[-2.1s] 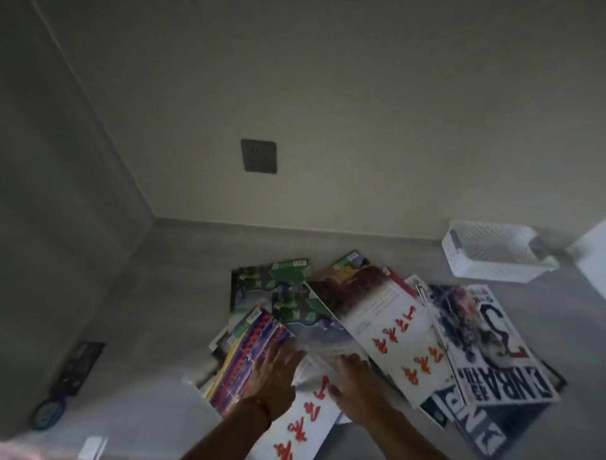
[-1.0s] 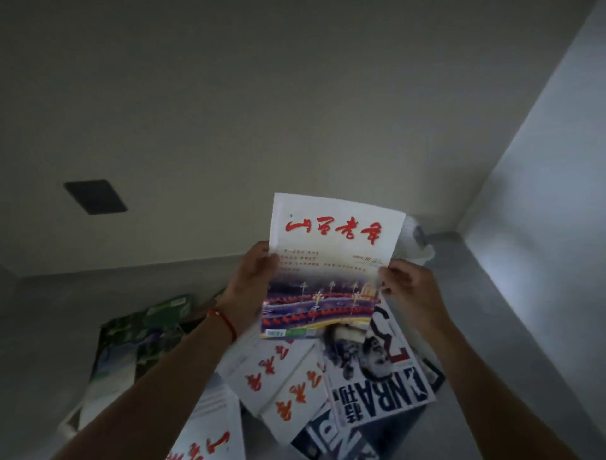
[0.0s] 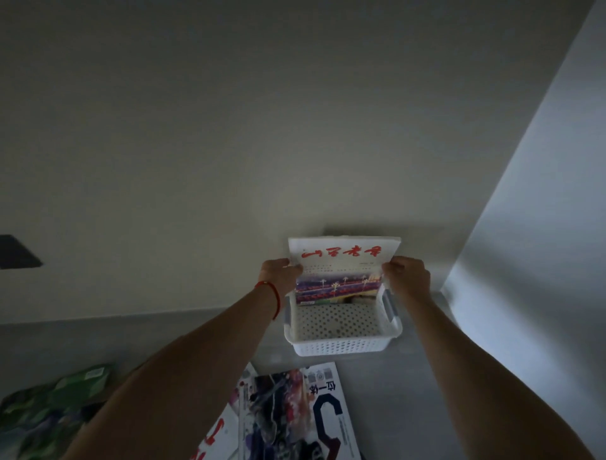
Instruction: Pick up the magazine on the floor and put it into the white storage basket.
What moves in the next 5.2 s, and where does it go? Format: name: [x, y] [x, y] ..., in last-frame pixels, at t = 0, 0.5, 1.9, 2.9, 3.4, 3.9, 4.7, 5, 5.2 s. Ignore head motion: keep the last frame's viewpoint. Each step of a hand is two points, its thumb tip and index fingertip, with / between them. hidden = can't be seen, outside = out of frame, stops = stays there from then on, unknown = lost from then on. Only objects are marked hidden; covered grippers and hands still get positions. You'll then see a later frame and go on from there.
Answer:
white magazine with purple cover picture: [341, 272] [330, 265] [330, 265] [330, 265] [330, 265] [330, 265] hidden hidden hidden
white NBA magazine with large 3: [295, 420] [295, 420] outside [350, 360] [340, 265] [337, 272] [332, 266] stops
white magazine with brown cover picture: [218, 438] [218, 438] [218, 438] [218, 438] [218, 438] [218, 438] [218, 438] [218, 438] [148, 456]
left hand: [300, 270]/[294, 267] [267, 306]/[272, 287] outside/[272, 443] [275, 346]/[280, 340] [288, 270]/[295, 272] [295, 272]/[292, 267] [194, 441]/[201, 417] outside/[166, 451] outside
right hand: [388, 267]/[382, 266] [356, 303]/[350, 290] outside [417, 385]/[414, 386] [389, 259]/[390, 257] [382, 267]/[382, 267] [266, 425]/[267, 416] outside/[231, 426] outside/[230, 451]

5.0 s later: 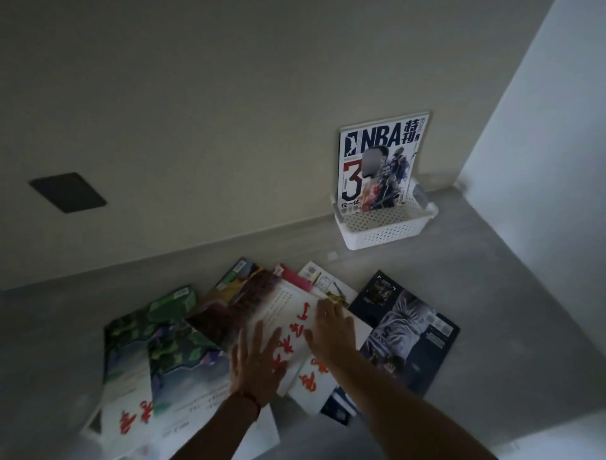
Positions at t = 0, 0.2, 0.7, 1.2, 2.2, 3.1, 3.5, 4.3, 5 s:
white magazine with brown cover picture: [254, 318] [263, 331] [338, 304] [408, 178] [395, 158] [397, 173] stops
white magazine with pink cover picture: [312, 365] [312, 365] [312, 365] [312, 365] [312, 365] [296, 335] [350, 279] [398, 146] [385, 172]
left hand: [286, 359]/[276, 325] [283, 368]/[279, 335] [313, 265]/[323, 255] [357, 177]/[361, 171] [352, 185]/[341, 173] [318, 334]/[313, 303] [329, 241]/[335, 235] [353, 153]/[352, 145] [345, 181]/[348, 171]
right hand: [307, 327]/[320, 300] [318, 328]/[326, 315] [363, 259]/[366, 252] [464, 171]/[464, 171] [426, 172]/[420, 154] [354, 326]/[354, 314] [376, 241]/[379, 225] [446, 137]/[445, 139] [417, 168]/[414, 158]

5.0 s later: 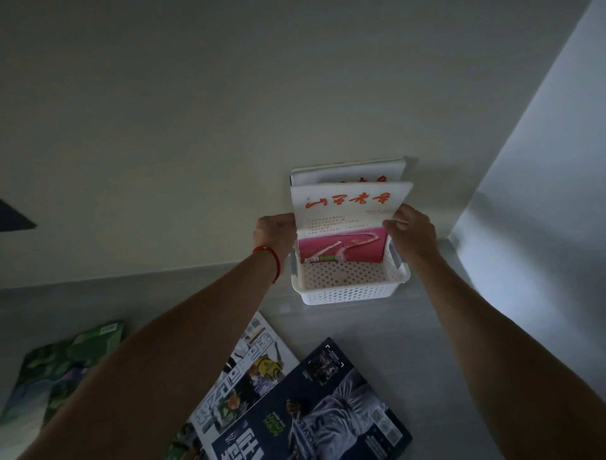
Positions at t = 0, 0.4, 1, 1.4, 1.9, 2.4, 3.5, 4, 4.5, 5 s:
navy NBA magazine: [312, 413] [312, 413] [323, 441] [322, 442] [294, 432] [293, 406] [348, 212] [346, 220] stops
white NBA magazine with blue title: [246, 379] [246, 379] [246, 379] [246, 379] [246, 379] [246, 379] [246, 379] [246, 379] [246, 379] [257, 408]
left hand: [295, 230]/[301, 219] [260, 278]/[268, 264] outside/[184, 435] outside/[254, 429] [234, 433]/[243, 389] [254, 367]/[276, 353] [295, 240]/[299, 240] [306, 241]/[306, 239] [282, 259]/[284, 237] [202, 446]/[227, 416]
right hand: [385, 224]/[385, 210] [355, 264]/[352, 258] [269, 448]/[313, 401] [345, 445]/[393, 452] [332, 428]/[330, 405] [292, 377]/[292, 348] [394, 207]/[400, 189] [388, 219]/[391, 207] [382, 243]/[386, 220] [296, 423]/[320, 392]

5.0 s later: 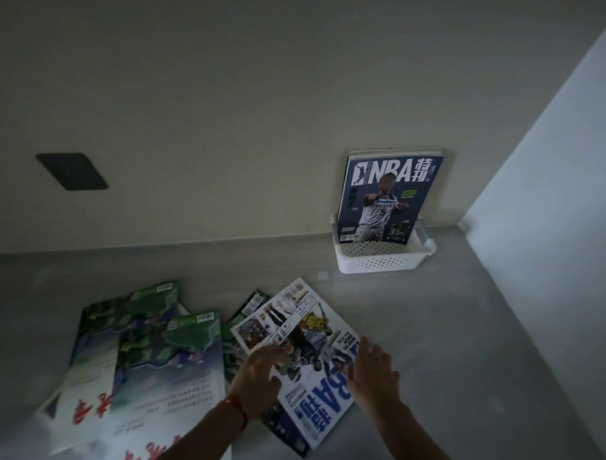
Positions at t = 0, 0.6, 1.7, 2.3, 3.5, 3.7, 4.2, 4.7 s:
white NBA magazine with blue title: [305, 356] [331, 333] [404, 183] [392, 190] [401, 189] [393, 197] [383, 205] [382, 201]
left hand: [271, 377]/[288, 356] [328, 303]/[342, 272] [366, 177]/[376, 173] [367, 175]/[372, 173] [370, 186]/[377, 183] [362, 194]/[366, 192] [347, 204]/[351, 205] [343, 207]/[343, 200]
right hand: [346, 362]/[364, 339] [367, 312]/[362, 310] [456, 164]/[467, 169] [428, 200]/[431, 187] [436, 191]/[437, 182] [425, 200]/[426, 192] [417, 205]/[416, 199] [420, 213]/[416, 208]

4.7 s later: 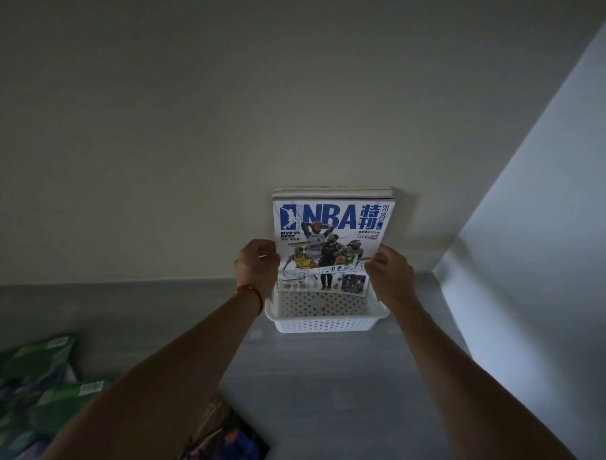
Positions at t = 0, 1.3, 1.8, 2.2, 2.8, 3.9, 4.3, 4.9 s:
white NBA magazine with blue title: [328, 247] [322, 285] [322, 285] [322, 285] [322, 285] hidden hidden hidden
dark blue and green NBA magazine: [223, 434] outside [264, 302] [328, 230] [322, 238] [315, 266] stops
white magazine with green lotus cover: [52, 417] [52, 417] [52, 417] [52, 417] [52, 417] [52, 417] outside outside
left hand: [273, 255]/[275, 245] [154, 412]/[157, 347] [214, 292]/[221, 268] [268, 233]/[272, 216] [267, 233]/[267, 230] outside/[111, 429] outside outside/[55, 414]
right hand: [370, 265]/[367, 257] [194, 420]/[189, 404] [371, 327]/[377, 291] [393, 227]/[401, 230] [376, 234]/[381, 231] [262, 365]/[254, 370] outside outside/[100, 457]

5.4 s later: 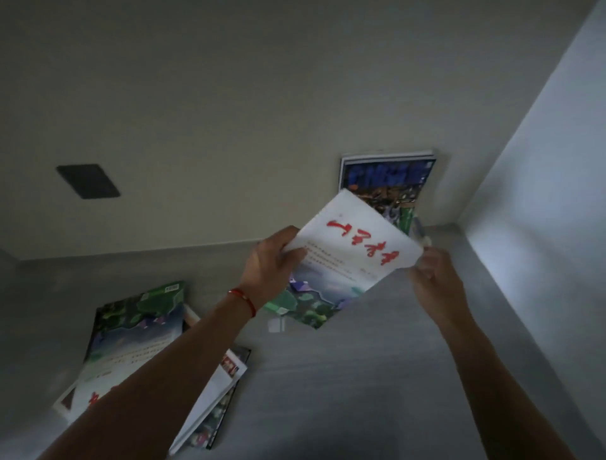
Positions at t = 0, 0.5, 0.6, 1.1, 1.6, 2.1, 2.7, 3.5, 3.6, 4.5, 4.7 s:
white magazine with green lotus cover: [331, 258] [392, 193] [389, 194] [381, 207] stops
white magazine with green lotus cover: [131, 351] [131, 351] [131, 351] [131, 351] [131, 351] [131, 351] [198, 350] [256, 356] [260, 342] [386, 195] [381, 209]
left hand: [303, 252]/[302, 248] [345, 194]/[344, 193] [343, 196]/[341, 197] [344, 211]/[344, 212] [324, 249]/[320, 232] [185, 373]/[175, 352] [174, 417]/[196, 366] [191, 354]/[193, 333] [205, 337]/[210, 314] [340, 199]/[345, 192] [341, 204]/[340, 199]
right hand: [412, 264]/[418, 250] [439, 186]/[438, 179] [431, 188]/[429, 186] [417, 205]/[415, 203] [411, 227]/[405, 223] [272, 343]/[264, 345] [226, 359]/[217, 350] [280, 380]/[279, 365] [293, 346]/[296, 320] [440, 178]/[440, 169] [428, 193]/[430, 184]

